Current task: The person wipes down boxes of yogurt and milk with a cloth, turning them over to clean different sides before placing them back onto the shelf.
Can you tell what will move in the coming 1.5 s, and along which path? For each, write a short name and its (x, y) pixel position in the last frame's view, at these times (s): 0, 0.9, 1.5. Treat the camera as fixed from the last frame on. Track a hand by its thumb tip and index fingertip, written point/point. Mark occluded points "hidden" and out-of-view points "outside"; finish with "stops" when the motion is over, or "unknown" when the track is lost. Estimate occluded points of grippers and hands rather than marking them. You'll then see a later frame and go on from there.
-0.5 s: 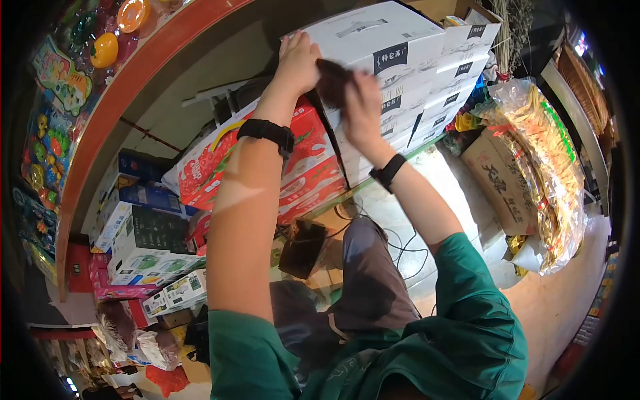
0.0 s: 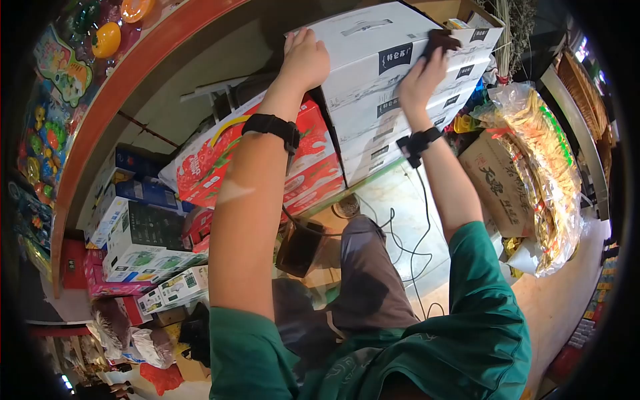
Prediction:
dark brown cloth: (440, 44) (428, 64) (336, 150)
right hand: (417, 62)/(434, 48) (405, 81)/(412, 70) (343, 162)/(336, 151)

